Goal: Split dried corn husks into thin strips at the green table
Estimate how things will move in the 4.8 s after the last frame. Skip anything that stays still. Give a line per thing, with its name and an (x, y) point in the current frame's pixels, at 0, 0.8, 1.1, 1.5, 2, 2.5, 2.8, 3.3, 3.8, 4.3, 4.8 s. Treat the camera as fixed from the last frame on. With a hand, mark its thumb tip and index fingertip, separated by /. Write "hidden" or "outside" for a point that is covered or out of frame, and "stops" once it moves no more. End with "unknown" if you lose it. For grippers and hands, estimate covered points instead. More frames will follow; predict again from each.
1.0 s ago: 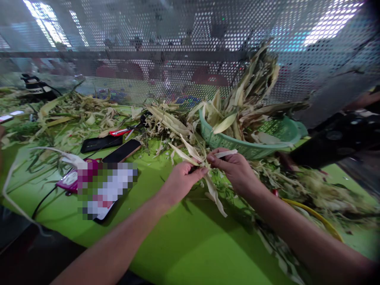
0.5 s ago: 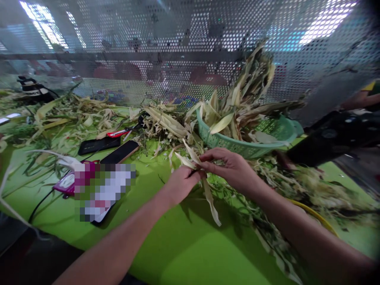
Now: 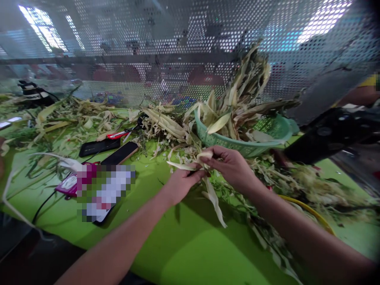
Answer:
pale dried corn husk strips: (201, 167) (195, 158) (194, 159) (197, 162) (191, 161) (193, 166) (191, 165) (191, 162) (194, 159) stops
left hand: (206, 171)/(210, 171) (196, 158)/(197, 160) (195, 157)/(190, 165) (197, 159)/(196, 170) (192, 157)/(189, 167) (197, 170)/(195, 175) (193, 161)/(191, 168) (191, 155)/(185, 166) (196, 160)/(196, 164) (198, 160)/(197, 164) (192, 160)/(189, 166)
right hand: (202, 157)/(202, 157) (195, 165)/(199, 171) (195, 167)/(198, 175) (201, 158)/(200, 164) (193, 168)/(199, 177) (192, 173)/(189, 159) (198, 168)/(195, 168) (199, 170)/(194, 169) (197, 163)/(199, 166) (198, 161)/(204, 162) (199, 160)/(198, 160)

